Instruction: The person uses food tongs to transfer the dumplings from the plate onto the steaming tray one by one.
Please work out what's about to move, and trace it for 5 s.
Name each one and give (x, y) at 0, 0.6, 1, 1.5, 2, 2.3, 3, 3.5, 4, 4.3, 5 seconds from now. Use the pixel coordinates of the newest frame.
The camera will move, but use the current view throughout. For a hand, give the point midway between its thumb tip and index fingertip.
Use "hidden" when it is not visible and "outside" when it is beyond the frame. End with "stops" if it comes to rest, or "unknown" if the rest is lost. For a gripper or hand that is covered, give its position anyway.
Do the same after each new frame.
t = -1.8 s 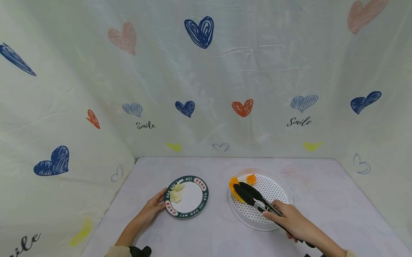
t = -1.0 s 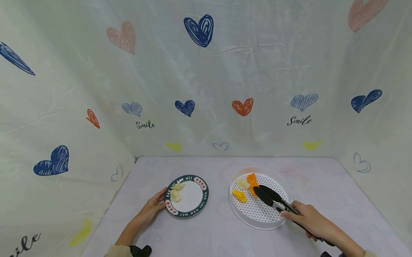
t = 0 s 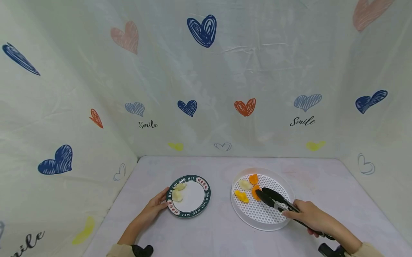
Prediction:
black and steel food tongs: (285, 206) (280, 200) (256, 195) (224, 196) (209, 199) (204, 203) (196, 207) (196, 206) (198, 206) (203, 205) (217, 200)
pale white dumpling: (177, 196) (177, 196) (177, 196) (177, 196) (177, 196) (177, 196) (177, 196) (177, 196) (177, 193) (180, 191) (193, 184)
right hand: (288, 217) (282, 210) (257, 205) (225, 205) (209, 208) (202, 211) (194, 215) (194, 215) (196, 214) (201, 213) (217, 210)

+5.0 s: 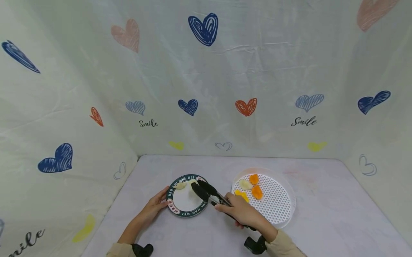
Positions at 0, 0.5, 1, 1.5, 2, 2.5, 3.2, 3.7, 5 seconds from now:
black and steel food tongs: (217, 200) (236, 197) (251, 196) (266, 196) (279, 198) (285, 199) (284, 198) (283, 199) (243, 188)
pale white dumpling: (193, 183) (212, 180) (227, 177) (241, 176) (256, 178) (263, 180) (265, 182) stops
right hand: (218, 210) (235, 206) (251, 204) (266, 205) (281, 208) (287, 210) (286, 210) (285, 209) (244, 197)

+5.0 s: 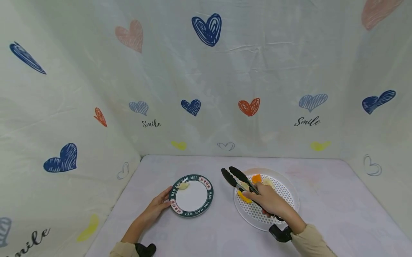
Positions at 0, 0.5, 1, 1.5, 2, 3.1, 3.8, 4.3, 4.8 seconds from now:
black and steel food tongs: (246, 188) (226, 192) (213, 195) (204, 197) (203, 197) (203, 197) (206, 196) (214, 198) (227, 201)
pale white dumpling: (183, 186) (183, 186) (183, 186) (183, 186) (183, 186) (186, 184) (187, 185) (193, 185) (203, 185)
right hand: (247, 197) (225, 199) (211, 203) (204, 201) (202, 201) (202, 200) (205, 200) (213, 201) (225, 205)

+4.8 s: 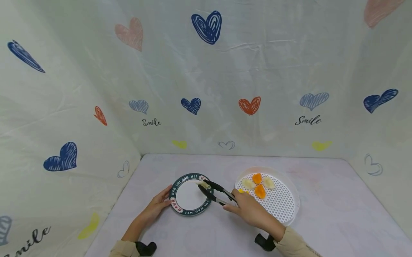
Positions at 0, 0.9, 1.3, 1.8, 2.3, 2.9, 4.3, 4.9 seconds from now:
black and steel food tongs: (227, 200) (265, 204) (278, 208) (288, 212) (292, 210) (291, 210) (276, 192) (261, 196)
pale white dumpling: (203, 184) (236, 184) (245, 189) (253, 199) (257, 204) (258, 206) stops
right hand: (225, 205) (262, 206) (277, 212) (288, 217) (291, 213) (290, 213) (275, 196) (258, 196)

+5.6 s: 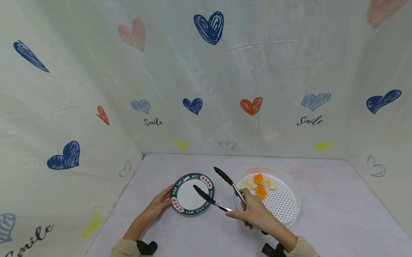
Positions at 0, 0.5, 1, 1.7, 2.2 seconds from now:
black and steel food tongs: (232, 203) (219, 203) (211, 211) (208, 212) (208, 212)
right hand: (230, 208) (217, 206) (209, 213) (207, 215) (207, 217)

